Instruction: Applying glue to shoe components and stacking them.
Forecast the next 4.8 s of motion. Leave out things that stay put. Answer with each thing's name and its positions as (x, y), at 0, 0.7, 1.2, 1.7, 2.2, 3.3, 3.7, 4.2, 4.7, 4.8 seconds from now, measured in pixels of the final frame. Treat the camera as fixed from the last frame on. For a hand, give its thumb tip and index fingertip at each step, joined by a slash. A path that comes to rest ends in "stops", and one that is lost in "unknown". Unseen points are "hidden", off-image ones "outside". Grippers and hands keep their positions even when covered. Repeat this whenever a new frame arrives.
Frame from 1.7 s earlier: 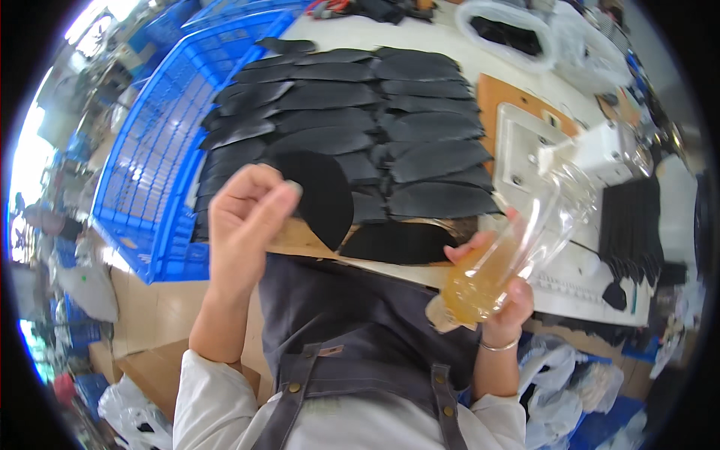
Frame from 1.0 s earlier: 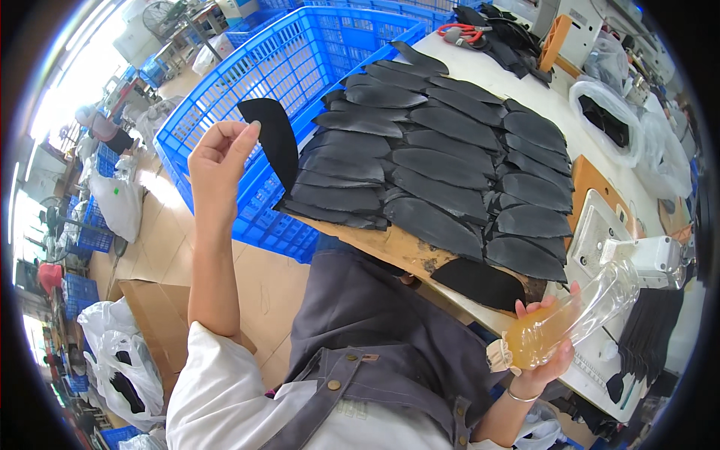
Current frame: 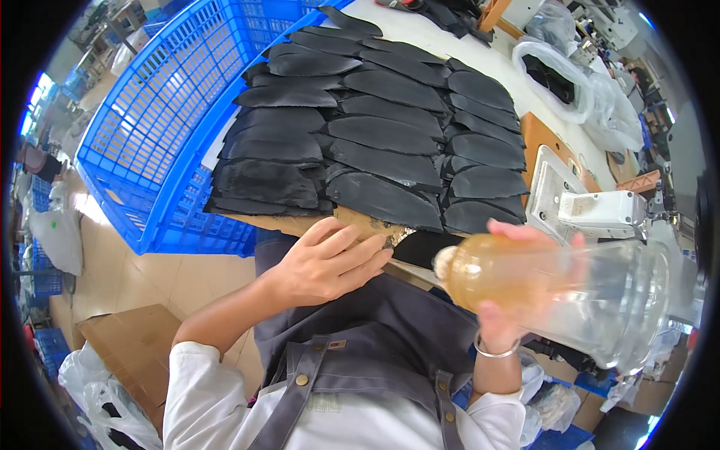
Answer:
clear bottle of amber glue: (551, 287) (505, 261) (555, 267) (607, 314) (521, 304) (586, 333) (558, 314) (596, 320) (572, 297) (579, 303)
black leaf-shaped shoe piece: (421, 247) (421, 247) (421, 247) (421, 247) (421, 247) (421, 247) (421, 247) (421, 247) (475, 268) (463, 258)
left hand: (366, 266)/(386, 253) (369, 268)/(385, 257) (368, 266)/(385, 259) (385, 270)/(392, 262) (377, 266)/(387, 260) (408, 269)/(389, 262) (407, 272)/(392, 264) (405, 262)/(390, 256) (469, 287)/(480, 272) (457, 288)/(465, 280)
right hand: (480, 310)/(579, 226) (411, 272)/(513, 180) (496, 264)/(576, 220) (566, 291)/(633, 280) (427, 301)/(537, 222) (552, 330)/(621, 303) (479, 319)/(591, 253) (545, 290)/(603, 269) (583, 313)/(588, 269) (569, 313)/(597, 276)

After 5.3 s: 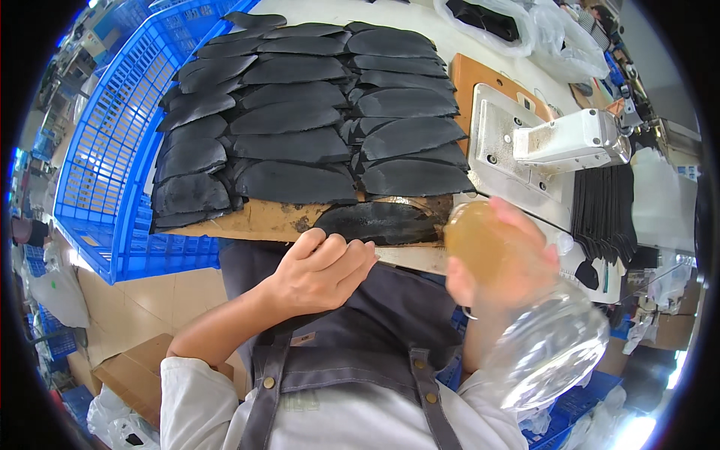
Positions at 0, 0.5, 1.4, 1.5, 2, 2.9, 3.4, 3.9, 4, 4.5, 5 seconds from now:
clear bottle of amber glue: (523, 304) (545, 259) (555, 245) (555, 250) (538, 251) (488, 246) (488, 247) (486, 247) (486, 245) (501, 248) (428, 231)
black leaf-shaped shoe piece: (377, 223) (377, 223) (418, 228) (417, 229) (396, 225) (304, 122) (210, 135) (304, 152) (301, 153) (283, 153) (283, 153)
left hand: (363, 257)/(369, 251) (379, 256)/(379, 250) (396, 259)/(395, 246) (395, 260)/(401, 239) (379, 247)/(374, 238) (288, 141)/(288, 143) (159, 131)/(169, 123) (279, 169)/(278, 161) (281, 173)/(279, 166) (306, 242)/(308, 232) (305, 254)/(311, 241)
right hand: (455, 263)/(538, 218) (504, 262)/(568, 207) (582, 269)/(569, 212) (582, 266)/(562, 212) (567, 272)/(544, 211) (503, 272)/(481, 201) (508, 271)/(487, 202) (509, 267)/(485, 200) (509, 267)/(485, 200) (524, 278)/(505, 196) (334, 269)/(427, 143)

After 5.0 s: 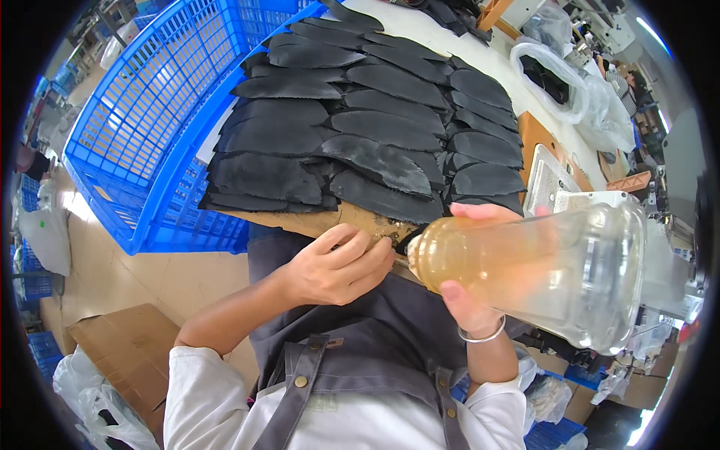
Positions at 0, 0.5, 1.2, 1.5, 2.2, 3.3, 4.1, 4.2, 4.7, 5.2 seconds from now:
clear bottle of amber glue: (529, 267) (514, 243) (572, 292) (531, 279) (622, 292) (618, 340) (628, 335) stops
small white cap: (572, 290) (572, 290) (572, 290) (572, 290) (572, 290) (572, 290) (572, 290) (571, 290) (653, 335) (648, 335)
right hand: (448, 286)/(531, 200) (434, 263)/(532, 183) (515, 292)/(599, 238) (417, 284)/(513, 198) (572, 306)/(622, 285) (617, 336)/(619, 326) (563, 292)/(578, 281) (559, 290)/(578, 279) (652, 331)/(657, 332) (643, 326)/(655, 332)

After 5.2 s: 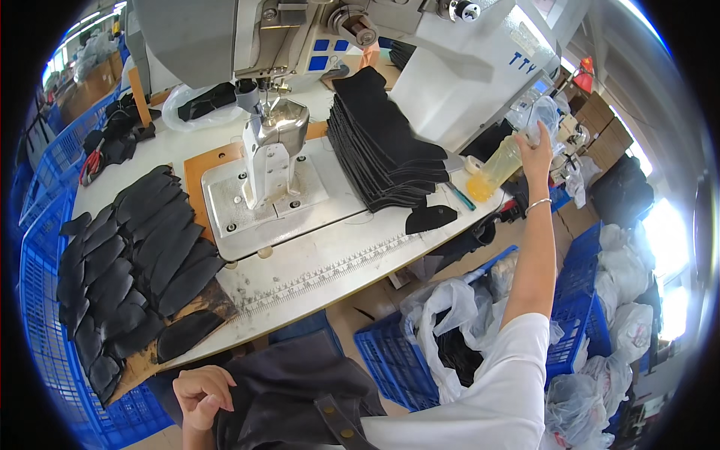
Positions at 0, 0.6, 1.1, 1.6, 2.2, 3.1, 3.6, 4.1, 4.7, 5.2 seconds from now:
black leaf-shaped shoe piece: (189, 334) (189, 334) (189, 334) (189, 334) (189, 334) (215, 320) (211, 318) (187, 335) (199, 339) (167, 329)
stack of black shoe uppers: (382, 141) (382, 141) (376, 172) (365, 224) (327, 243) (300, 247) stops
left hand: (216, 395)/(222, 404) (207, 403)/(213, 403) (235, 407)/(233, 401) (246, 402)/(243, 397) (222, 276)/(222, 244) (222, 336)/(206, 311) (215, 336)/(200, 311) (193, 345)/(176, 324) (202, 352)/(182, 330) (145, 361)/(133, 323)
right hand: (516, 135)/(537, 121) (442, 142)/(450, 118) (370, 152)/(381, 132) (382, 236)/(364, 199) (445, 210)/(437, 183) (358, 331)/(366, 315) (264, 355)/(244, 347) (229, 356)/(214, 323) (219, 348)/(205, 313) (193, 357)/(185, 339)

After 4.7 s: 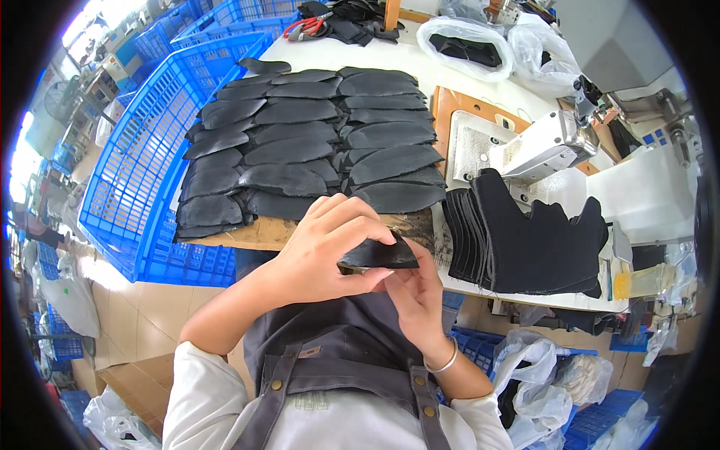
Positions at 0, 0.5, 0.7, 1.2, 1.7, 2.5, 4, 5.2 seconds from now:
black leaf-shaped shoe piece: (377, 254) (360, 227) (345, 227) (436, 350) (589, 335) (606, 274) (548, 267) (546, 267)
stack of black shoe uppers: (526, 241) (526, 241) (526, 241) (526, 241) (551, 250) (518, 235) stops
left hand: (379, 270)/(387, 240) (343, 253)/(350, 202) (318, 253)/(331, 199) (265, 194)/(270, 184) (496, 290)/(547, 211) (539, 267)/(534, 245) (503, 264)/(489, 242) (504, 266)/(490, 247)
right hand: (388, 275)/(398, 234) (358, 268)/(356, 244) (365, 271)/(363, 261) (462, 374)/(480, 370) (620, 354)/(625, 349) (645, 286)/(643, 283) (579, 280)/(588, 277) (582, 280)/(590, 276)

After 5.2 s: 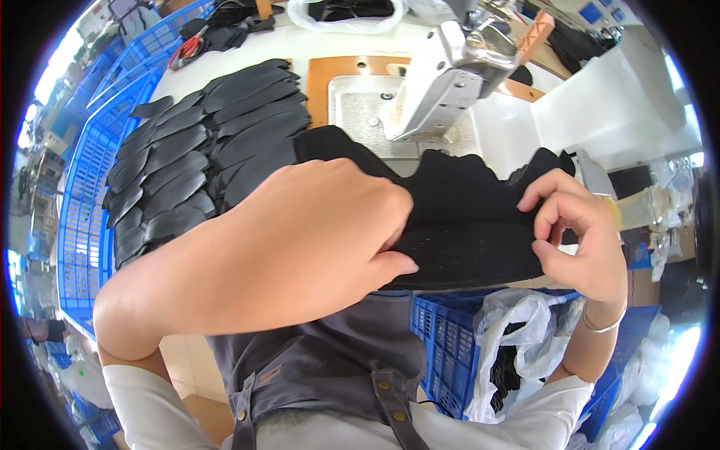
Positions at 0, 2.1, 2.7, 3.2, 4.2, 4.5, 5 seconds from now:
black leaf-shaped shoe piece: (467, 254) (485, 251) (438, 262) (427, 266) (433, 245) (424, 249) (435, 244)
left hand: (396, 268)/(362, 251) (383, 327)/(463, 283) (369, 310)/(410, 221) (370, 295)/(397, 231) (373, 289)/(360, 271) stops
right hand: (540, 249)/(551, 242) (527, 250)/(536, 250) (455, 312)/(461, 216) (454, 306)/(435, 247) (418, 280)/(422, 270) (432, 274)/(433, 262) (419, 294)/(413, 278)

